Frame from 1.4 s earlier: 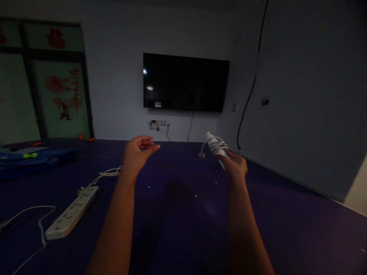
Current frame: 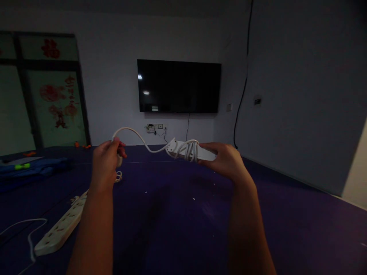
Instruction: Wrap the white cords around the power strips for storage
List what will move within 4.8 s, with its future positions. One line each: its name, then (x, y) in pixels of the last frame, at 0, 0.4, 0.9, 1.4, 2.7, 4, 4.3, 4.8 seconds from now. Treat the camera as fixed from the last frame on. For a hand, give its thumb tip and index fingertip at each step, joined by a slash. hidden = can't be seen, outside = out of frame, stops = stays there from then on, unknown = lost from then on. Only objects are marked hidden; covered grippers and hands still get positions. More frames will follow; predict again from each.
white power strip with cord: (192, 151) (193, 153) (190, 151) (186, 145) (165, 158) (195, 150) (202, 137) (191, 144)
left hand: (121, 139)/(123, 147) (86, 146)/(87, 146) (82, 145)/(78, 147) (160, 150)/(147, 151) (131, 153)/(127, 151) (138, 164)/(136, 166) (138, 164)/(136, 166) (147, 177)/(144, 177)
right hand: (200, 160)/(198, 146) (202, 162)/(199, 147) (199, 161)/(197, 146) (194, 154)/(194, 140) (177, 168)/(173, 150) (208, 165)/(204, 146) (209, 151)/(211, 136) (198, 153)/(199, 141)

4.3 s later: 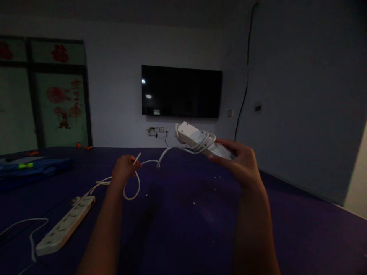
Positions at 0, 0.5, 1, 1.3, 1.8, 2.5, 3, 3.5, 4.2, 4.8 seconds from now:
white power strip with cord: (204, 142) (192, 148) (183, 151) (184, 148) (182, 156) (196, 142) (195, 173) (203, 146) (180, 146) (184, 147)
left hand: (140, 166)/(138, 168) (149, 180)/(145, 179) (165, 153)/(158, 160) (178, 170)/(166, 164) (150, 156)/(145, 156) (129, 157)/(126, 158) (112, 154)/(107, 156) (125, 164)/(121, 165) (167, 158)/(159, 161) (144, 152)/(138, 154)
right hand: (210, 156)/(212, 142) (199, 158)/(200, 145) (190, 160)/(190, 148) (190, 157)/(192, 146) (191, 164)/(190, 152) (201, 155)/(206, 142) (208, 176)/(202, 166) (207, 156)/(210, 146) (186, 156)/(187, 144) (192, 159)/(193, 147)

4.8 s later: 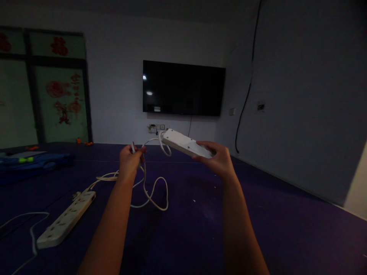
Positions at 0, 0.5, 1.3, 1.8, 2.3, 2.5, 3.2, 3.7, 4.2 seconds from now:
white power strip with cord: (186, 144) (203, 144) (190, 176) (191, 185) (193, 194) (192, 196) (190, 196) (187, 192) (186, 191)
left hand: (146, 148)/(140, 150) (131, 144)/(121, 148) (145, 148)/(136, 150) (151, 153)/(143, 153) (155, 154)/(147, 154) (156, 151)/(151, 153) (166, 149)/(163, 152) (168, 151)/(171, 151) (174, 164)/(177, 161)
right hand: (195, 156)/(196, 144) (207, 154)/(212, 144) (192, 180)/(193, 175) (191, 193)/(194, 184) (192, 205)/(189, 185) (192, 206)/(188, 186) (158, 180)/(154, 184) (172, 151)/(166, 149) (169, 153)/(165, 156)

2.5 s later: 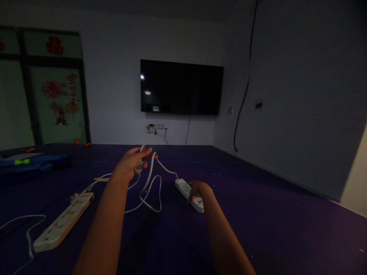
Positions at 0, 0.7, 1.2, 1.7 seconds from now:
white power strip with cord: (191, 195) (189, 195) (185, 192) (184, 191)
left hand: (153, 150)/(149, 153) (164, 148)/(161, 152) (166, 150)/(169, 151) (172, 164)/(175, 161)
right hand: (191, 205)/(187, 186) (156, 180)/(152, 184) (169, 151)/(163, 148) (166, 153)/(163, 156)

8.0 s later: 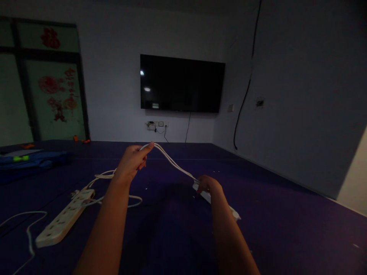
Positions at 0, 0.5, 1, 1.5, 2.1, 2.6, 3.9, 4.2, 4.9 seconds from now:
white power strip with cord: (212, 199) (211, 201) (217, 205) (217, 207) (219, 207) (214, 208) (215, 214) (219, 211) (225, 209)
left hand: (155, 144)/(146, 158) (163, 144)/(152, 161) (161, 141)/(160, 150) (161, 144)/(164, 134) (182, 154)/(191, 142) (161, 146)/(152, 126) (168, 154)/(169, 158) unknown
right hand: (198, 194)/(197, 187) (191, 182)/(191, 179) (171, 169)/(175, 170) (171, 153)/(169, 163) (184, 151)/(182, 161) (167, 170)/(170, 177) (170, 159)/(167, 159) (172, 153)/(176, 163) (172, 160)/(171, 140)

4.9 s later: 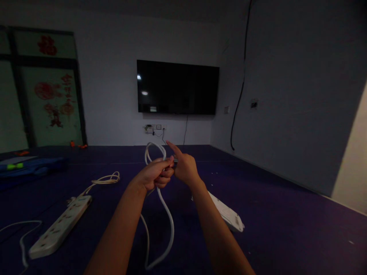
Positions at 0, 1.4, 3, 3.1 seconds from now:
white power strip with cord: (221, 210) (236, 220) (193, 201) (192, 201)
left hand: (174, 156)/(169, 168) (139, 140)/(141, 136) unknown
right hand: (169, 164)/(168, 144) (174, 161)/(175, 166) (163, 187)/(169, 186) (164, 186)/(166, 183)

